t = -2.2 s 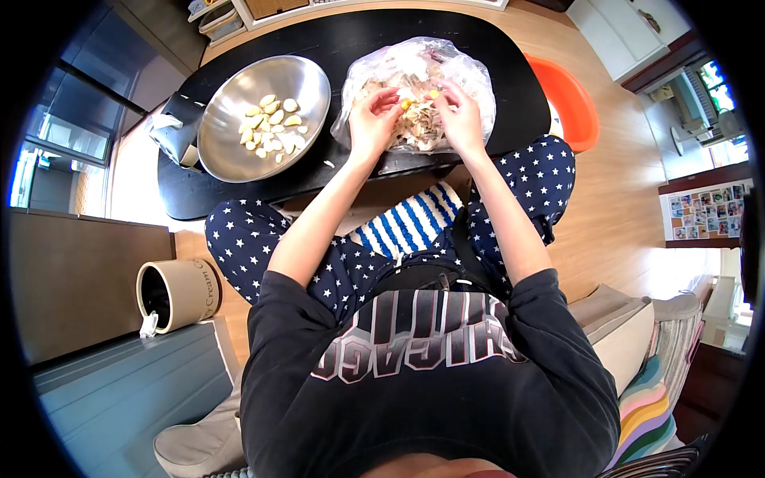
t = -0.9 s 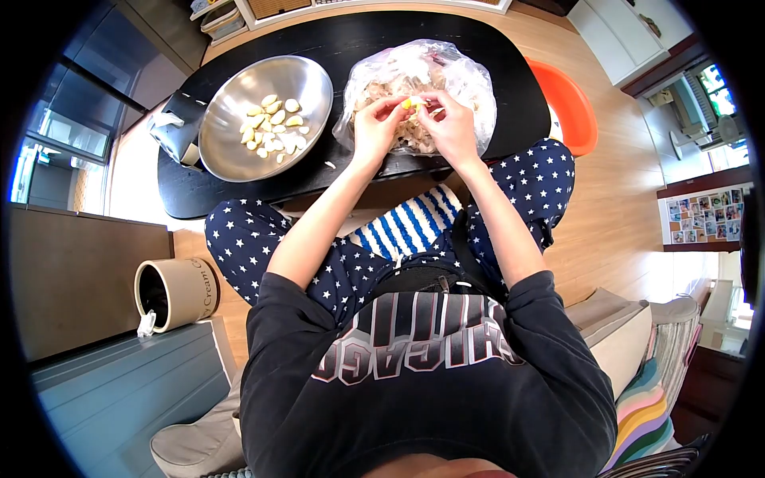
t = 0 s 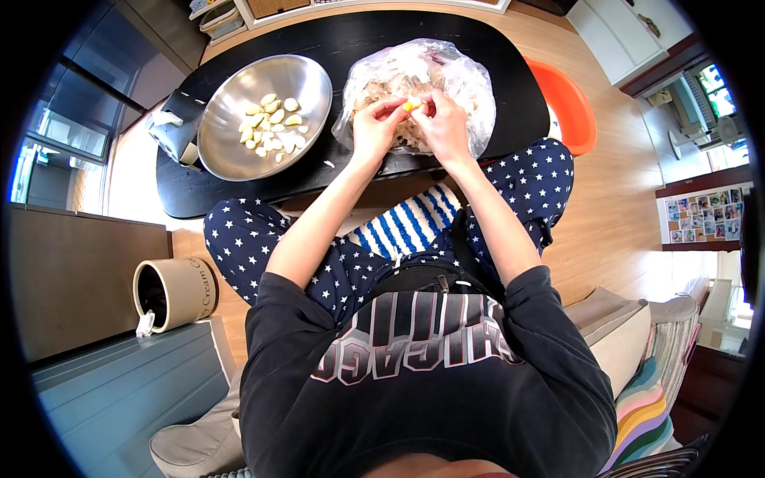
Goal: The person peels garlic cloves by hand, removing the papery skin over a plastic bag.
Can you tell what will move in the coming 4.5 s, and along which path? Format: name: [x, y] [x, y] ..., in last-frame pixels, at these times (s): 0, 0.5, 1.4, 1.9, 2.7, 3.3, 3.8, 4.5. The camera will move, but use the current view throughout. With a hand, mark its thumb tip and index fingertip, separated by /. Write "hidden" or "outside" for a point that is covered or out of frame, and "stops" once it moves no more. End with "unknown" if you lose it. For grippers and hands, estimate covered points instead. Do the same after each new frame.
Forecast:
garlic clove: [414, 103] [415, 103] [412, 102] [409, 94] [410, 96] [421, 92] [414, 93] [427, 89]
left hand: [406, 107]/[406, 100] [406, 108]/[407, 101] [409, 108]/[414, 111] [402, 102]/[410, 100] [405, 104]/[404, 96] [415, 98]/[416, 96] [404, 94]/[403, 93] [419, 97]/[419, 86]
right hand: [419, 109]/[425, 103] [422, 110]/[424, 106] [424, 102]/[426, 102] [437, 102]/[439, 110] [435, 104]/[435, 98] [425, 94]/[423, 94] [420, 92]/[418, 88] [438, 95]/[436, 88]

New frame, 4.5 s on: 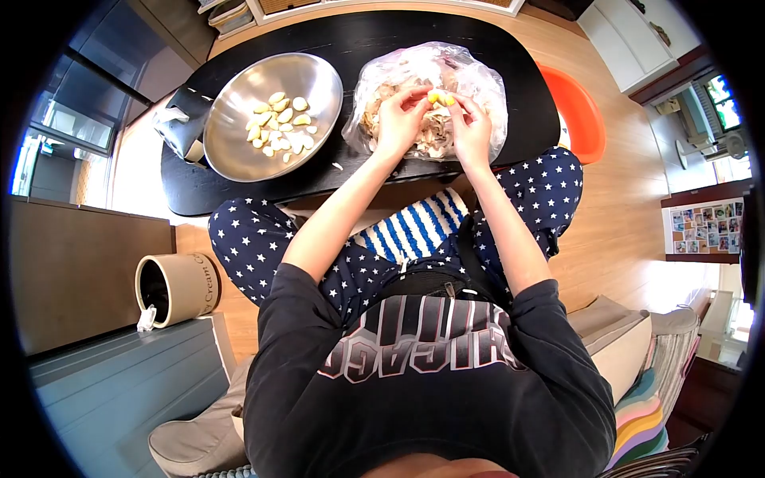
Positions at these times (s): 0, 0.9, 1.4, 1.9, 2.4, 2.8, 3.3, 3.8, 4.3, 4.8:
right hand: [451, 101]/[449, 94] [447, 103]/[447, 96] [448, 109]/[448, 104] [453, 97]/[452, 100] [455, 114]/[457, 111] [450, 105]/[448, 96] [449, 102]/[451, 101] [447, 105]/[447, 99] [458, 98]/[461, 97] [445, 105]/[448, 96]

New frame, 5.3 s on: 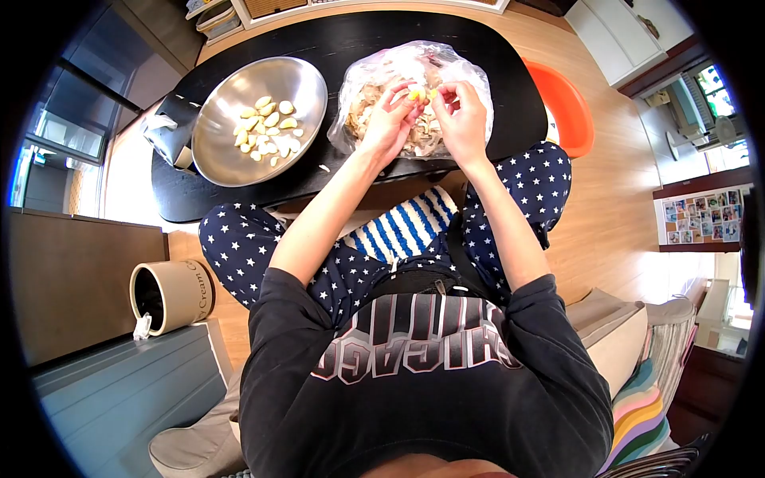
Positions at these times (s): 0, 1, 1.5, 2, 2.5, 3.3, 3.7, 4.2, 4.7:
garlic clove: [420, 92] [418, 94] [417, 95] [415, 92] [408, 89] [413, 93] [413, 91] [397, 81] [404, 84]
left hand: [412, 98]/[409, 83] [412, 97]/[425, 89] [408, 97]/[422, 91] [406, 96]/[417, 89] [400, 95]/[411, 83] [408, 99]/[411, 87] [407, 97]/[413, 85] [389, 85]/[404, 74] [394, 87]/[411, 77]
right hand: [433, 95]/[440, 92] [457, 94]/[465, 92] [444, 101]/[445, 95] [431, 108]/[432, 100] [442, 111]/[442, 105] [421, 106]/[425, 100] [418, 107]/[424, 103] [441, 102]/[450, 108] [428, 99]/[433, 101]

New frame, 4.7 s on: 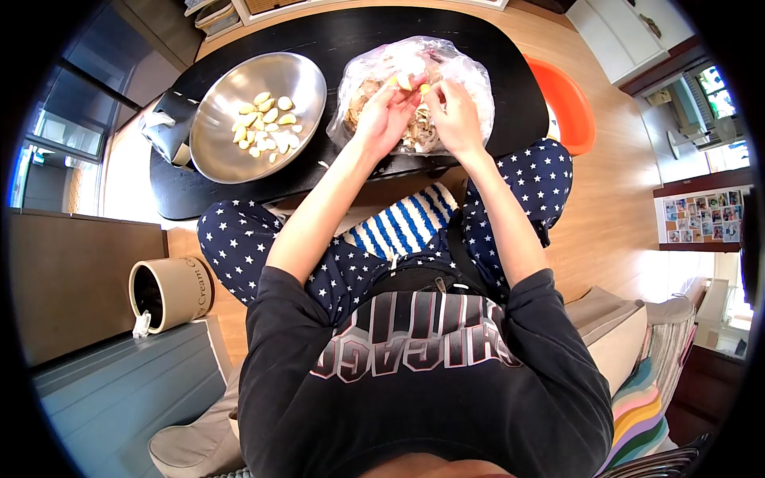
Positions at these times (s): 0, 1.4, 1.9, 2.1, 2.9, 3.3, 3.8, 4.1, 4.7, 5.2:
garlic clove: [404, 80] [415, 85] [409, 81] [349, 48] hidden hidden hidden hidden hidden hidden
garlic clove: hidden hidden hidden hidden [414, 112] [415, 98] [418, 89] stops
left hand: [394, 83]/[412, 73] [403, 90]/[421, 85] [398, 81]/[413, 78] [351, 51]/[351, 43] [404, 122]/[403, 104] [410, 111]/[405, 104] [411, 97]/[412, 96] [406, 93]/[404, 93] [400, 98]/[404, 90] [410, 99]/[411, 88]
right hand: [429, 95]/[434, 96] [438, 90]/[441, 88] [440, 103]/[442, 100] [441, 104]/[441, 105] [413, 119]/[410, 109] [416, 93]/[417, 89] [424, 88]/[424, 90] stops

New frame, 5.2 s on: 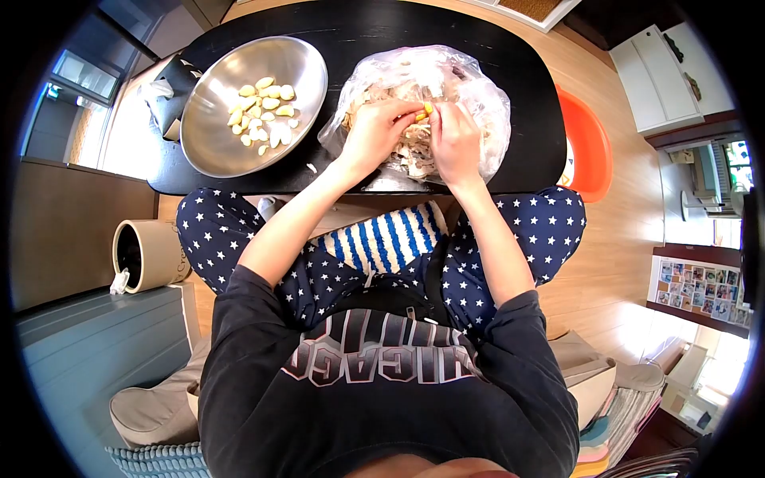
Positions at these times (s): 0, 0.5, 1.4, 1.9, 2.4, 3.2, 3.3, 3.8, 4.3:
garlic clove: [424, 110] [421, 98] [422, 103] [420, 104] [421, 100] [421, 102] [420, 103] [417, 99] [414, 96]
left hand: [415, 118]/[420, 106] [406, 108]/[414, 94] [414, 114]/[416, 98] [411, 112]/[415, 102] [411, 109]/[416, 99] [409, 108]/[413, 100] [409, 108]/[414, 101] [407, 103]/[414, 105] [402, 103]/[413, 107]

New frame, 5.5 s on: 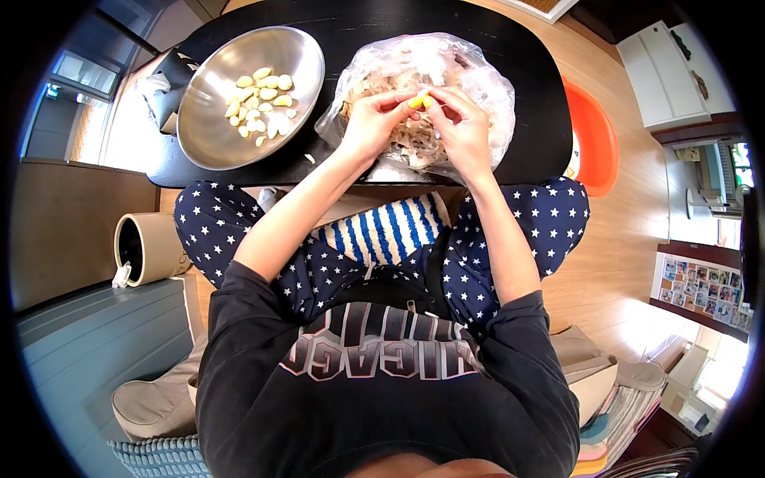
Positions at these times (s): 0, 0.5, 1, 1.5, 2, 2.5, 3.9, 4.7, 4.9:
garlic clove: [422, 96] [429, 95] [425, 93] [427, 96] [422, 89] [424, 97] [429, 94] [407, 83] [417, 85]
left hand: [417, 103]/[422, 94] [420, 105]/[427, 96] [419, 101]/[425, 94] [418, 106]/[425, 99] [411, 99]/[418, 90] [415, 110]/[424, 93] [420, 107]/[422, 89] [392, 83]/[412, 87] [401, 85]/[419, 86]
right hand: [426, 103]/[424, 91] [434, 102]/[431, 91] [431, 101]/[430, 91] [435, 103]/[433, 97] [433, 100]/[431, 90] [424, 107]/[428, 102] [431, 106]/[436, 105] [443, 102]/[448, 99] [443, 99]/[446, 95]

